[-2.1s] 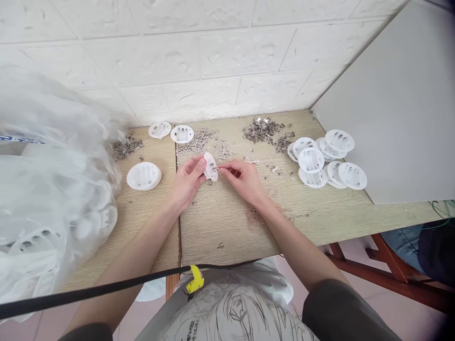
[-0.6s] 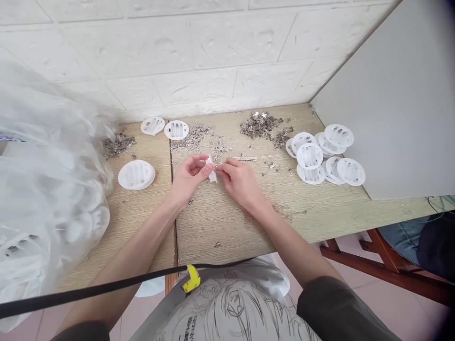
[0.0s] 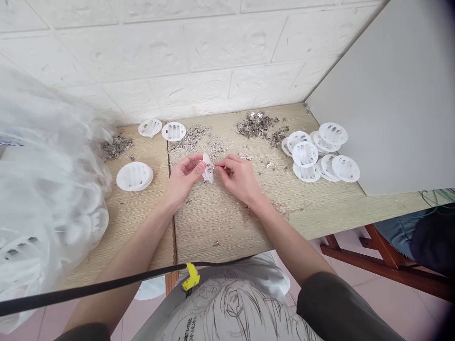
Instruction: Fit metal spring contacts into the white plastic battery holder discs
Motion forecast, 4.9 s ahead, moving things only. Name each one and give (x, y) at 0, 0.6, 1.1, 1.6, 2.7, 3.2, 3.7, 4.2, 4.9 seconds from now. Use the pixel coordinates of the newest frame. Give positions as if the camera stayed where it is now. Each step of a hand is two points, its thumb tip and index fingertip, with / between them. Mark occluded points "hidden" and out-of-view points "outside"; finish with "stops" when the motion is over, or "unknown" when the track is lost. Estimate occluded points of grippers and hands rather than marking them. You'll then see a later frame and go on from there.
white plastic battery holder disc: (208, 169) (208, 169) (210, 167) (212, 171) (208, 176) (211, 187) (211, 187) (212, 190) (209, 181)
thin stick tool: (217, 167) (215, 168) (222, 162) (224, 160) (218, 171) (223, 169) (224, 169) (222, 173) (219, 169)
left hand: (206, 161)/(205, 158) (209, 162)/(206, 159) (207, 163)/(207, 156) (214, 171)/(213, 159) (208, 171)/(208, 170) (209, 181)/(211, 177) (211, 179)/(211, 179) (210, 182)/(209, 182) (213, 168)/(212, 169)
right hand: (217, 167)/(211, 169) (216, 168)/(209, 168) (217, 164)/(213, 164) (214, 165)/(215, 161) (214, 170)/(211, 167) (216, 179)/(215, 180) (218, 180)/(214, 183) (219, 180)/(220, 184) (214, 171)/(210, 169)

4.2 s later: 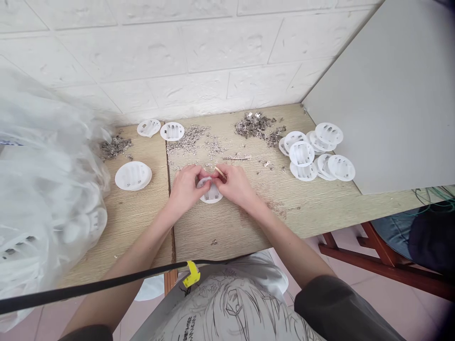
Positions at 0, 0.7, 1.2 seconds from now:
white plastic battery holder disc: (210, 189) (207, 180) (208, 182)
left hand: (209, 181)/(208, 181) (211, 168)/(211, 168) (213, 168)/(212, 170)
right hand: (218, 179)/(218, 184) (213, 170)/(209, 169) (214, 170)/(207, 168)

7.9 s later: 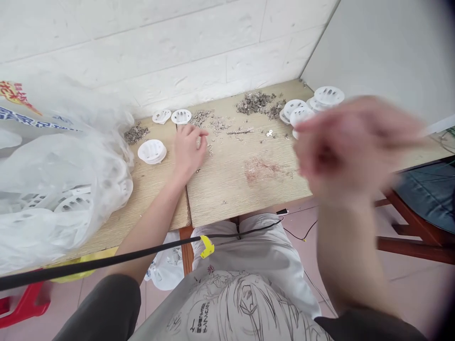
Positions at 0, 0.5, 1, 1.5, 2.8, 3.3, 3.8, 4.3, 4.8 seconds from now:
white plastic battery holder disc: (151, 150) (144, 149) (150, 138) (156, 136) (194, 132) (195, 131) (195, 131) (203, 132) (207, 132)
thin stick tool: (212, 148) (218, 140) (224, 134) (246, 120) (240, 124) (239, 127) (239, 121) (234, 122) (231, 125)
small metal spring contact: hidden hidden hidden hidden hidden hidden (236, 119) (223, 123) (221, 127)
left hand: (202, 138)/(208, 136) (187, 138)/(176, 119) (181, 144)/(174, 116) (173, 142)/(169, 133) (196, 133)/(202, 124) (196, 134)/(202, 125) (200, 133)/(202, 121) (201, 138)/(208, 136) (202, 142)/(209, 141)
right hand: (293, 98)/(265, 122) (213, 130)/(217, 118) (225, 131)/(220, 134) (245, 113)/(252, 109) (240, 118)/(236, 124) (241, 127)/(235, 128) (239, 118)/(234, 123) (224, 121)/(226, 124) (222, 127)/(221, 125)

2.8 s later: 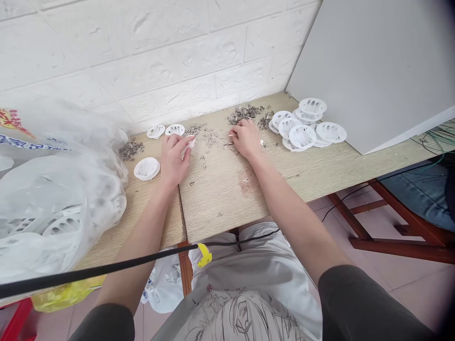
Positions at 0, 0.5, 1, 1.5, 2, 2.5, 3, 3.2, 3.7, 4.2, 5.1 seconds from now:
white plastic battery holder disc: (186, 146) (187, 146) (188, 145) (196, 146) (199, 145) (201, 145) (202, 144) (202, 144) (194, 146) (191, 148) (199, 157)
thin stick tool: (232, 135) (231, 138) (231, 133) (226, 135) (223, 137) (224, 135) (225, 133) (227, 132) (220, 139) (216, 141) (212, 145)
small metal spring contact: hidden hidden (227, 131) (215, 136) (213, 140) (211, 136) (209, 137) hidden hidden hidden hidden
left hand: (189, 147)/(195, 138) (189, 147)/(195, 138) (193, 146)/(195, 135) (194, 151)/(201, 149) (195, 155)/(203, 154) (200, 152)/(205, 152) (201, 152)/(205, 150) (198, 149)/(201, 142) (199, 149)/(197, 142) (193, 140)/(191, 141) (205, 149)/(201, 151)
right hand: (232, 130)/(229, 136) (233, 138)/(228, 139) (231, 130)/(226, 135) (215, 134)/(218, 137) (214, 140)/(213, 138) (211, 137)/(211, 139) (208, 133)/(210, 138) (207, 135)/(210, 137) (199, 142)/(199, 140) (196, 146)/(199, 145) (201, 145)/(197, 146)

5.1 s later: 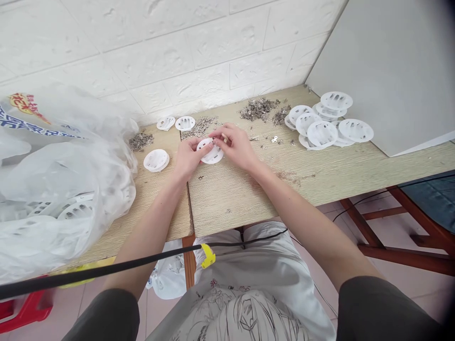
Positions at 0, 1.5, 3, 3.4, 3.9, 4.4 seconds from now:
right hand: (213, 138)/(208, 139) (214, 143)/(209, 144) (214, 144)/(216, 147) stops

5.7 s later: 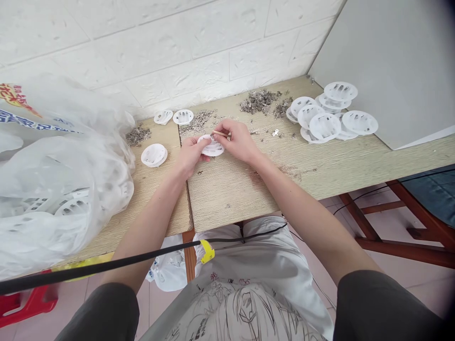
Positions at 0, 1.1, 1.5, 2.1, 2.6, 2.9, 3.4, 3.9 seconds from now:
thin stick tool: (221, 134) (221, 137) (223, 130) (225, 131) (226, 127) (226, 128) (223, 131) (222, 134)
left hand: (213, 139)/(215, 143) (214, 141)/(216, 145) (217, 144)/(217, 145) (222, 141)/(221, 143) (220, 143)/(212, 129) (209, 136)/(206, 132) (216, 138)/(217, 141) (212, 135)/(214, 145)

